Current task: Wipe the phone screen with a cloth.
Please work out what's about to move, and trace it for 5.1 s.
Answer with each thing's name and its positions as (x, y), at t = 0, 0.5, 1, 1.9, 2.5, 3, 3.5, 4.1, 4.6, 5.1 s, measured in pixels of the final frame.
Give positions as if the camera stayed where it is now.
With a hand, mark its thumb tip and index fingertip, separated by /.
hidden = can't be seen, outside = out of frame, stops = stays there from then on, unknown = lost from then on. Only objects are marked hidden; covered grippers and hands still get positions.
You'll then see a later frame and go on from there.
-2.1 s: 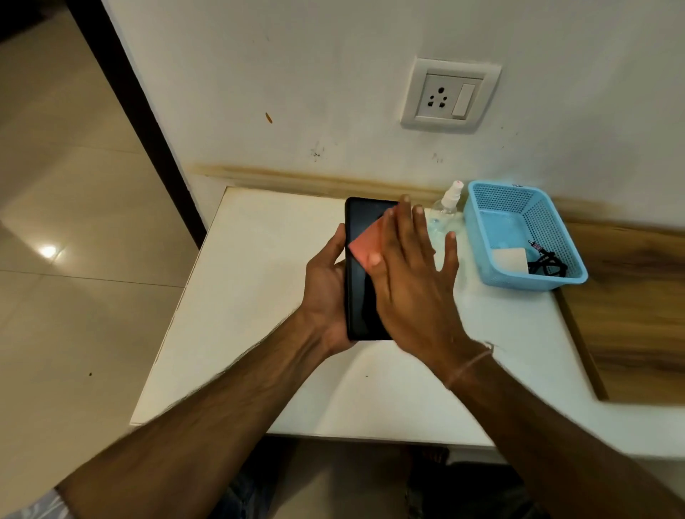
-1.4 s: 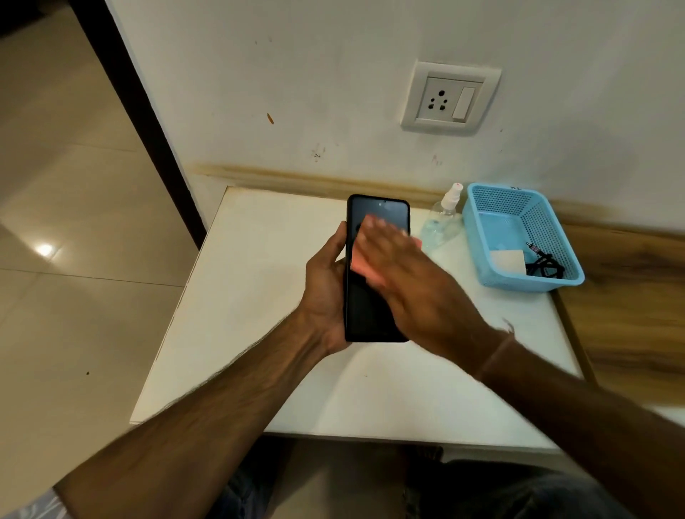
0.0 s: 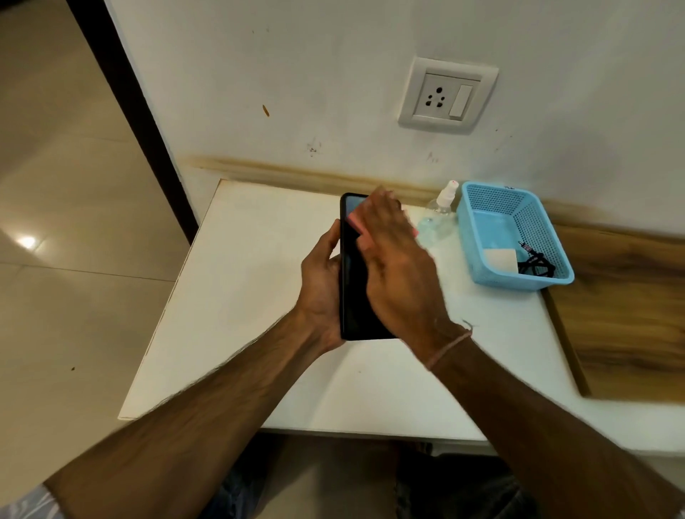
pink cleaning cloth: (379, 226) (364, 246) (369, 234) (354, 212) (406, 213) (363, 218) (356, 258) (382, 204) (372, 267) (364, 316)
left hand: (345, 225)/(389, 241) (331, 215)/(390, 244) (339, 219)/(387, 233) (354, 235)/(393, 239) (348, 224)/(397, 240) (358, 237)/(393, 241) (342, 223)/(395, 242) (358, 226)/(404, 246) (348, 223)/(400, 245) (338, 230)/(392, 255)
right hand: (368, 236)/(368, 199) (369, 261)/(361, 234) (371, 251)/(361, 227) (372, 222)/(357, 208) (408, 231)/(391, 210) (371, 233)/(349, 217) (362, 292)/(343, 251) (377, 240)/(375, 190) (370, 296)/(358, 248) (345, 356)/(354, 297)

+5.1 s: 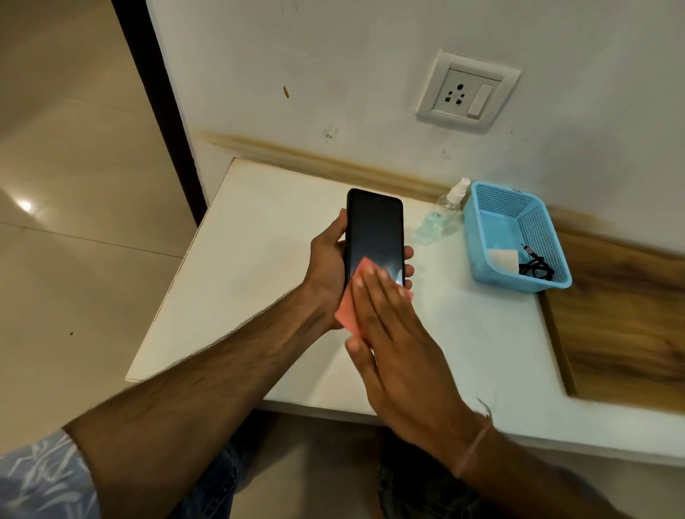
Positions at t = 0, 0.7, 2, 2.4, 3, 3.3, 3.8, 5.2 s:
pink cleaning cloth: (371, 300) (369, 283) (355, 192) (370, 260) (375, 290) (388, 230) (371, 327) (367, 304)
right hand: (350, 336)/(363, 281) (333, 314)/(367, 260) (326, 192)/(352, 153) (327, 328)/(350, 276) (338, 324)/(352, 271) (351, 241)/(373, 197) (322, 357)/(347, 295) (318, 332)/(346, 274)

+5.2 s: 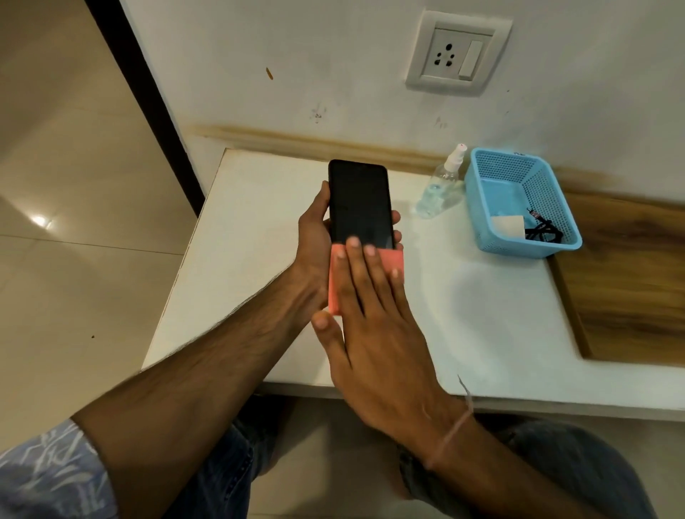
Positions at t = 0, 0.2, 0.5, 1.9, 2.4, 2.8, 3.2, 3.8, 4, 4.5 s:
pink cleaning cloth: (366, 279) (368, 252) (374, 202) (363, 200) (361, 216) (361, 262) (364, 203) (368, 261) (369, 194) (367, 283)
left hand: (334, 186)/(388, 209) (332, 186)/(386, 200) (338, 195)/(377, 188) (330, 193)/(369, 187) unknown
right hand: (318, 310)/(344, 251) (328, 260)/(349, 210) (334, 204)/(357, 169) (325, 199)/(347, 168) (322, 207)/(344, 173) (319, 284)/(340, 232) (323, 192)/(344, 165) (327, 256)/(347, 211) (328, 185)/(350, 159) (332, 338)/(344, 262)

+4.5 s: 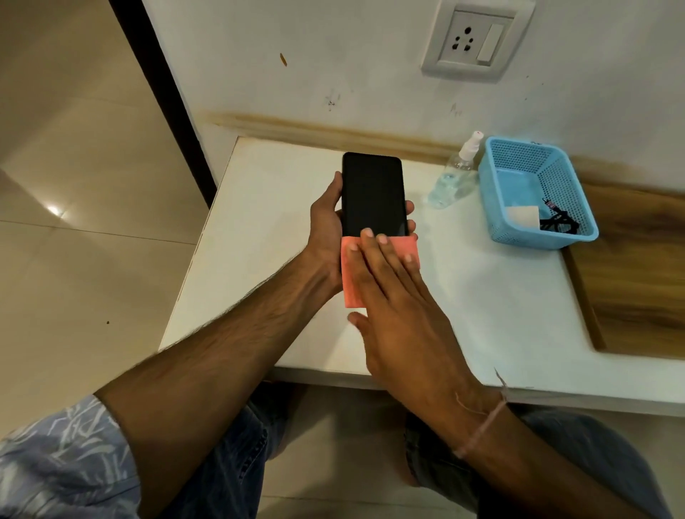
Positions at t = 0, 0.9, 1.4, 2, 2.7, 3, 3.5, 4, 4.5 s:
black smartphone: (375, 219) (370, 212) (372, 210) (374, 207) (376, 207) (376, 208) (382, 208) (370, 203) (379, 204)
pink cleaning cloth: (380, 271) (371, 288) (398, 271) (380, 275) (375, 272) (374, 266) (408, 231) (433, 240) (414, 223)
left hand: (351, 175)/(407, 200) (345, 168)/(403, 192) (347, 167)/(406, 193) (352, 165)/(410, 195) (352, 168)/(411, 195) (353, 167)/(410, 194) (354, 165)/(412, 191) (341, 160)/(406, 182) (350, 162)/(412, 190)
right hand: (345, 324)/(357, 249) (383, 326)/(365, 263) (399, 310)/(386, 248) (376, 297)/(372, 260) (374, 277)/(379, 249) (362, 277)/(365, 254) (394, 252)/(395, 224) (437, 241)/(435, 228) (416, 246)/(391, 241)

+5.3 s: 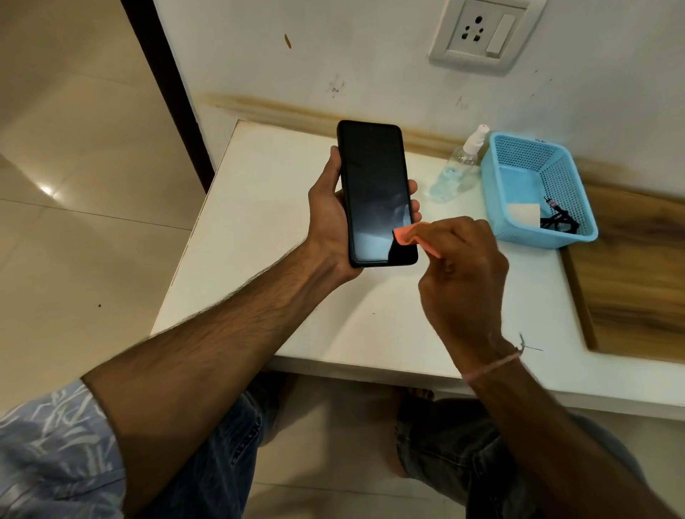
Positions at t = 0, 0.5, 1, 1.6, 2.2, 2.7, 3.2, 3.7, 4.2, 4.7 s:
pink cleaning cloth: (418, 237) (413, 238) (393, 244) (410, 227) (393, 251) (400, 244) (406, 236) (385, 246) (377, 234) (398, 207)
right hand: (420, 252)/(400, 238) (417, 261)/(398, 240) (411, 246)/(392, 233) (409, 253)/(391, 229) (405, 271)/(390, 242) (404, 263)/(397, 236) (399, 258)/(396, 231) (388, 258)/(378, 240) (388, 240)/(375, 224) (398, 215)/(394, 198)

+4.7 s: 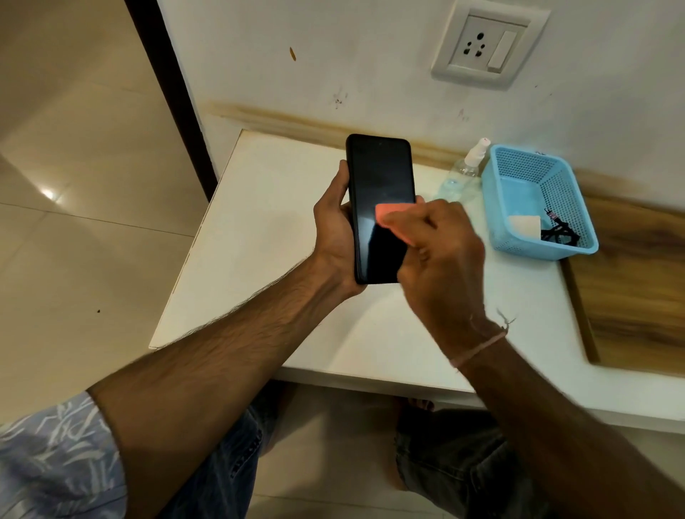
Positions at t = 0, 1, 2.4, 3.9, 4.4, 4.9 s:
black smartphone: (383, 209) (381, 208) (371, 207) (401, 227) (392, 208) (390, 212)
pink cleaning cloth: (400, 219) (393, 213) (375, 265) (409, 149) (397, 211) (391, 224)
left hand: (353, 163)/(411, 193) (355, 165)/(411, 190) (343, 164)/(405, 189) (381, 172)/(431, 185) (366, 166)/(421, 186) (369, 166)/(421, 189)
right hand: (401, 228)/(396, 210) (397, 231)/(378, 210) (358, 308)/(356, 245) (397, 167)/(391, 124) (387, 241)/(379, 194) (381, 238)/(385, 192)

